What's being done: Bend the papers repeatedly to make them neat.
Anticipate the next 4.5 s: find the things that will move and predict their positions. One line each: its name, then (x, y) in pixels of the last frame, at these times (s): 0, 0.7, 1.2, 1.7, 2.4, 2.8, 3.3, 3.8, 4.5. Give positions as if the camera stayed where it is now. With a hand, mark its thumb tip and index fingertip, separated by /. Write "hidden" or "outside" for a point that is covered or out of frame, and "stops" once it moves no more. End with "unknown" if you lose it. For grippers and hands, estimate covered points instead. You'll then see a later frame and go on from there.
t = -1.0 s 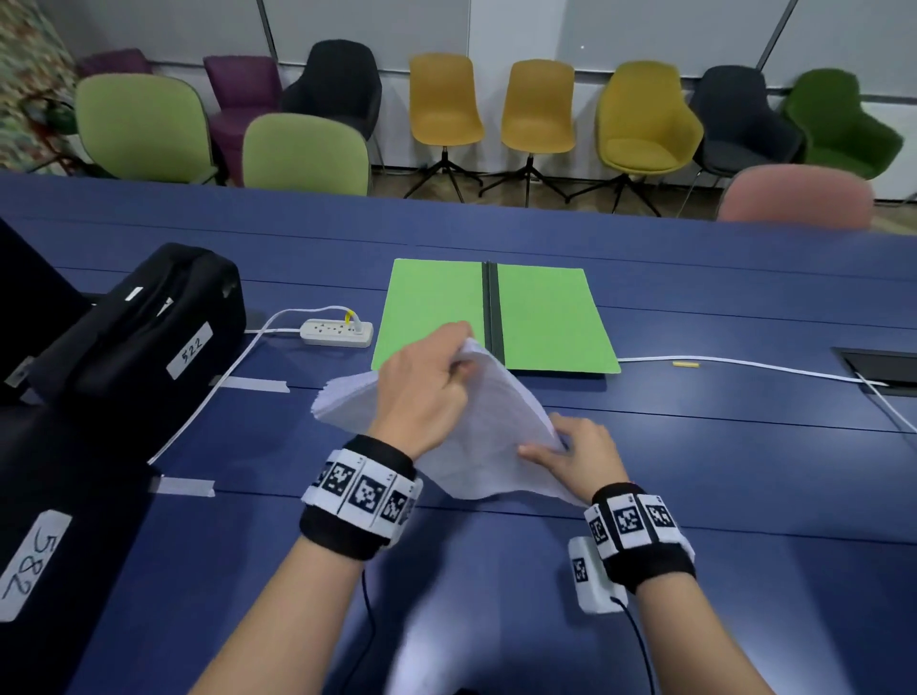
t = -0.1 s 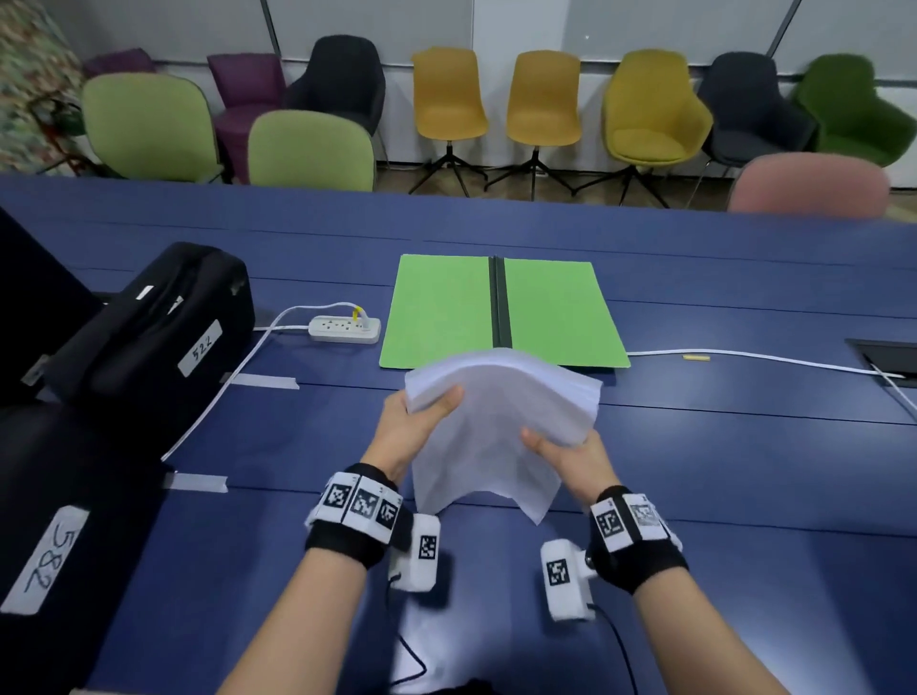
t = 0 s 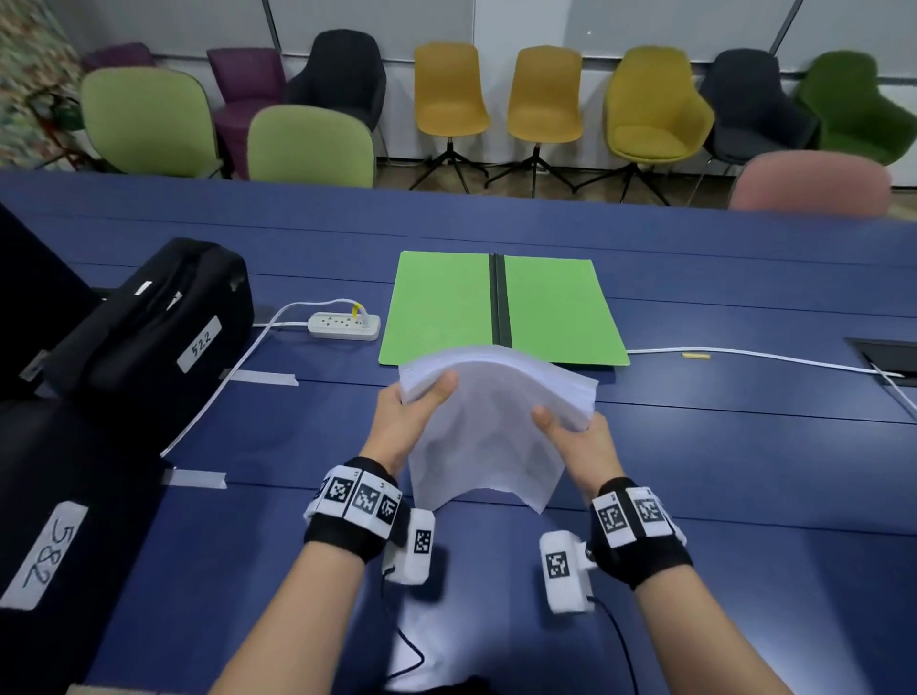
stack of white papers: (490, 421) (488, 425) (490, 423) (500, 410) (497, 441) (490, 439) (526, 401) (570, 427) (583, 435)
left hand: (454, 374)/(458, 376) (444, 347)/(450, 366) (506, 377)/(474, 393) (391, 403)/(393, 409) (420, 390)/(413, 402) (441, 404)/(427, 398) (451, 392)/(434, 385) (542, 377)/(522, 400) (520, 364)/(509, 393)
right hand: (531, 402)/(536, 392) (538, 371)/(535, 374) (519, 391)/(545, 402) (592, 382)/(585, 385) (587, 405)/(578, 421) (550, 426)/(564, 419) (586, 395)/(584, 400) (610, 432)/(618, 414) (638, 395)/(625, 393)

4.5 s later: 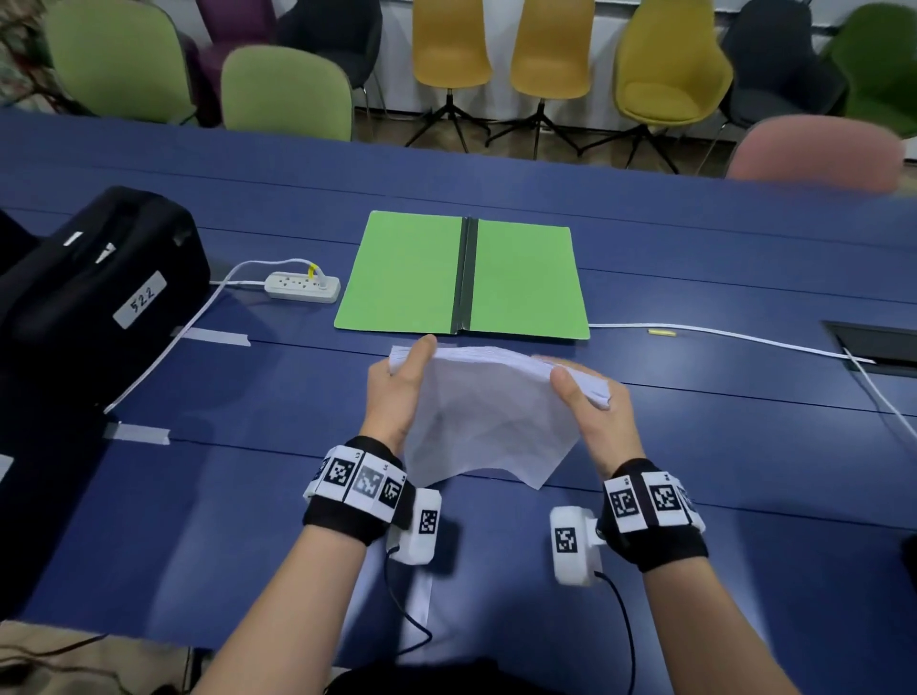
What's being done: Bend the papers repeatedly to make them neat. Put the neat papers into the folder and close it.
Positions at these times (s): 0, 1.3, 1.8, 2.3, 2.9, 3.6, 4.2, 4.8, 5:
stack of white papers: (491, 410) (501, 397) (544, 388) (566, 385) (564, 417) (530, 482) (513, 472) stops
green folder with black spine: (464, 275) (464, 275) (464, 275) (464, 271) (459, 376) (446, 472) (437, 479) stops
left hand: (433, 334)/(421, 364) (453, 346)/(455, 356) (454, 361)/(444, 365) (462, 369)/(468, 330) (446, 514)/(451, 490) (343, 487)/(275, 439) (329, 524)/(264, 470) (330, 515)/(270, 456) (328, 501)/(265, 454)
right hand: (550, 371)/(539, 369) (543, 366)/(544, 362) (568, 407)/(571, 408) (584, 406)/(586, 411) (596, 435)/(600, 436) (559, 503)/(583, 511) (551, 481)/(586, 487) (548, 490)/(551, 494) (545, 486)/(565, 490)

